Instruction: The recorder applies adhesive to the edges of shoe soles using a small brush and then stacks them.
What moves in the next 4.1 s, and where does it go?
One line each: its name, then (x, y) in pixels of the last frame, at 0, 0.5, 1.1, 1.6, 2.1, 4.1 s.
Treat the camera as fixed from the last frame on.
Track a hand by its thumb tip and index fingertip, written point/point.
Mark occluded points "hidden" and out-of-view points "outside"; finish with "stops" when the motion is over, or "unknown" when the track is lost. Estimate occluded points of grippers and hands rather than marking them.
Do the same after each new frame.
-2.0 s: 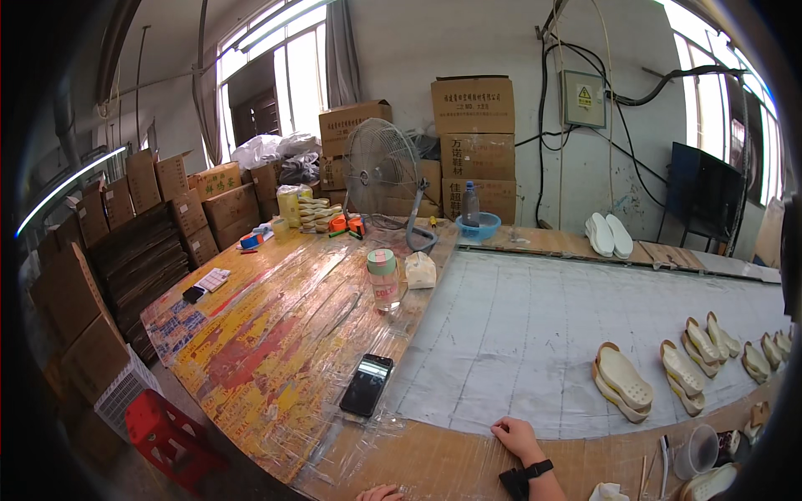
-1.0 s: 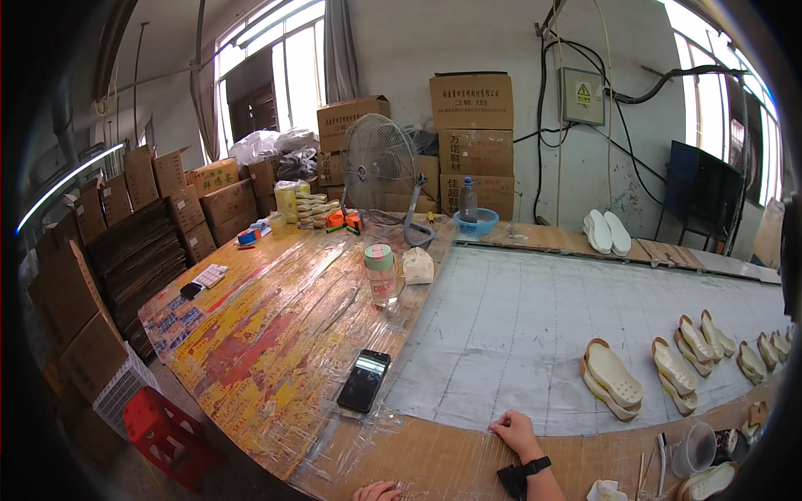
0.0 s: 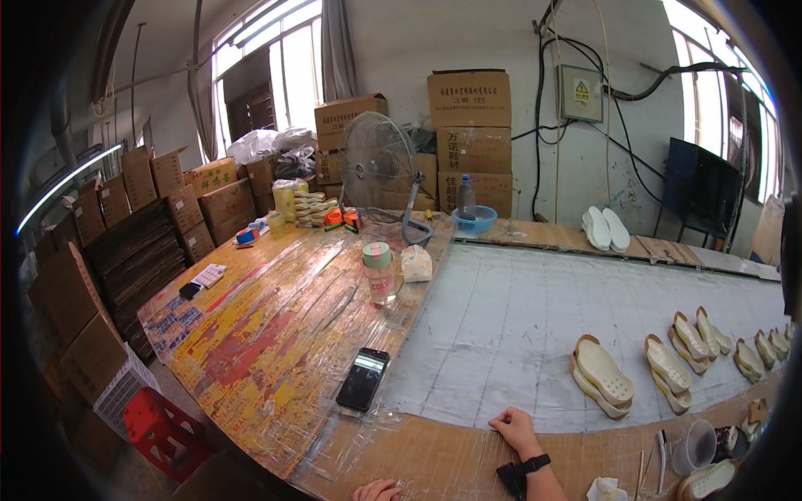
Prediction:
left hand: (398, 495)/(399, 489) (400, 498)/(400, 492) (402, 500)/(403, 495) outside/(405, 497) outside/(406, 500) outside

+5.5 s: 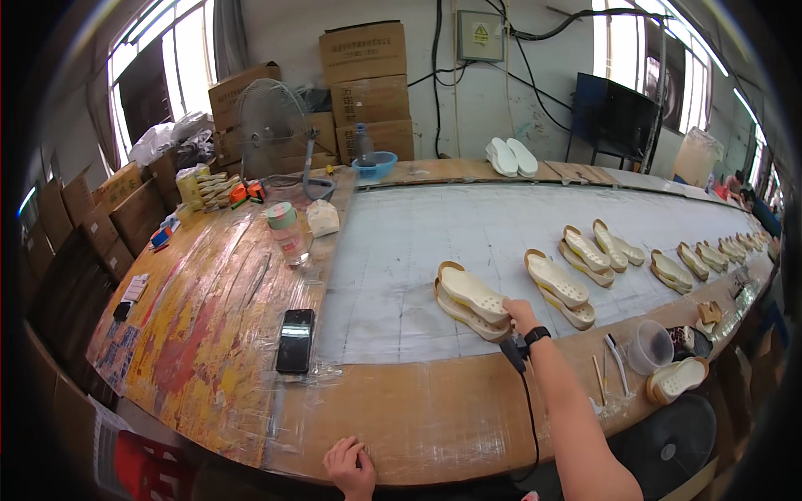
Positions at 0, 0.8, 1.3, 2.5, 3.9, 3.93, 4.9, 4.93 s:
pair of cream shoe soles with tan trim: (474, 301) (353, 400) (333, 440) (359, 413) (333, 428) stops
pair of cream shoe soles with tan trim: (559, 288) (559, 288) (559, 288) (559, 288) (450, 324) (438, 336) (385, 405) (383, 402)
left hand: (363, 452)/(361, 446) (348, 414)/(348, 395) (359, 436)/(353, 416) (347, 445)/(371, 429) (350, 438)/(343, 417) (355, 434)/(348, 411) (390, 416)/(352, 394) (390, 414)/(353, 394)
right hand: (503, 302)/(502, 310) (446, 414)/(427, 393) (453, 444)/(438, 426) (405, 480)/(389, 451) (485, 347)/(467, 334) (479, 359)/(458, 346) (448, 434)/(434, 404) (443, 437)/(430, 401)

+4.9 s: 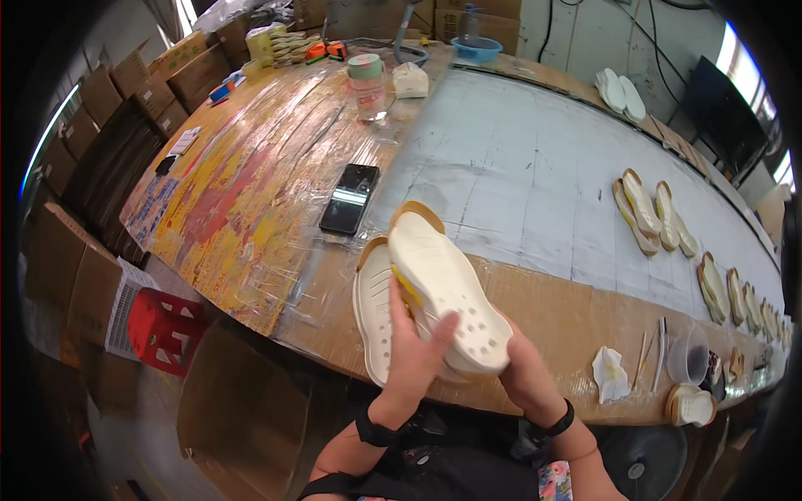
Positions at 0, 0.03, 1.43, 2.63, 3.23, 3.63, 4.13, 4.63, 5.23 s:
pair of cream shoe soles with tan trim: (446, 291) (446, 287) (491, 354) (388, 316) (394, 311) stops
pair of cream shoe soles with tan trim: (637, 210) (637, 210) (637, 210) (628, 198) (624, 206) (616, 206) (523, 211) (444, 359) (443, 336)
left hand: (443, 306)/(403, 268) (443, 304)/(404, 267) (456, 329)/(445, 321) (357, 332)/(356, 301) (342, 331)/(342, 320) (327, 342)/(335, 334) (360, 304)/(366, 278) (415, 350)/(404, 295) (432, 322)/(379, 264)
right hand: (498, 349)/(488, 307) (495, 351)/(487, 302) (504, 370)/(493, 347) (632, 212)/(632, 215) (652, 233)/(653, 229) (630, 228)/(635, 227) (553, 271)/(531, 253) (519, 405)/(493, 352) (478, 392)/(491, 293)

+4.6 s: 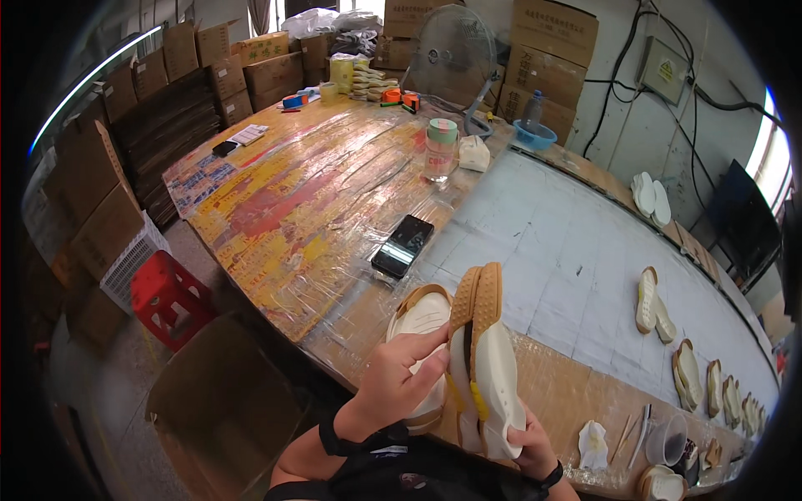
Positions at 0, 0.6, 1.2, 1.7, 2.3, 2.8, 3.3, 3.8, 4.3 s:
pair of cream shoe soles with tan trim: (424, 423) (424, 423) (424, 423) (401, 395) (233, 375) hidden hidden hidden hidden
pair of cream shoe soles with tan trim: (419, 328) (419, 328) (419, 328) (401, 371) (210, 381) hidden hidden hidden hidden
pair of cream shoe soles with tan trim: (485, 361) (487, 324) (414, 324) (364, 347) (178, 354) hidden hidden hidden hidden
pair of cream shoe soles with tan trim: (653, 304) (653, 304) (653, 304) (653, 304) (653, 304) (653, 304) (648, 292) (643, 294) (596, 270)
left hand: (453, 363)/(451, 326) (470, 346)/(431, 301) (366, 344)/(385, 333) (357, 358)/(378, 353) (225, 398)/(233, 386) (335, 331)/(331, 323) (344, 336)/(332, 334) (330, 352)/(317, 353) (386, 338)/(376, 309)
right hand: (510, 432)/(494, 392) (488, 404)/(508, 340) (450, 391)/(458, 357) (430, 362)/(427, 343) (260, 421)/(248, 375) (527, 309)/(521, 307) (632, 311)/(635, 318) (651, 321)/(654, 325) (584, 317)/(572, 308)

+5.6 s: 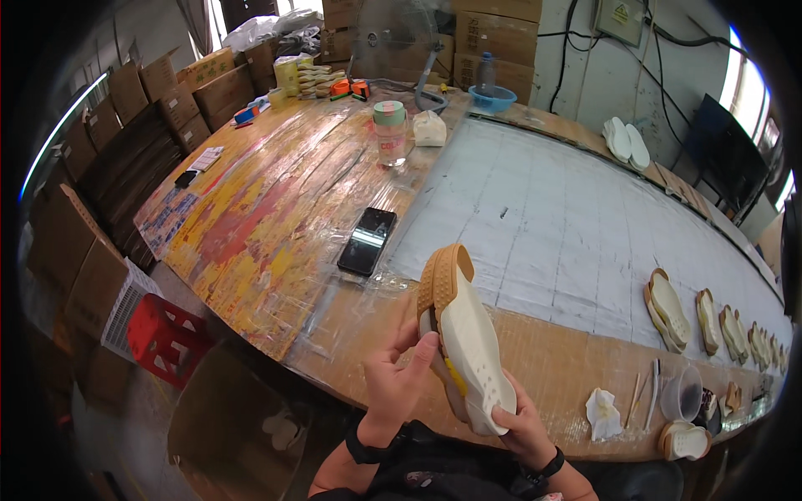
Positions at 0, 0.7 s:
left hand: (433, 336)/(419, 301) (434, 347)/(435, 327)

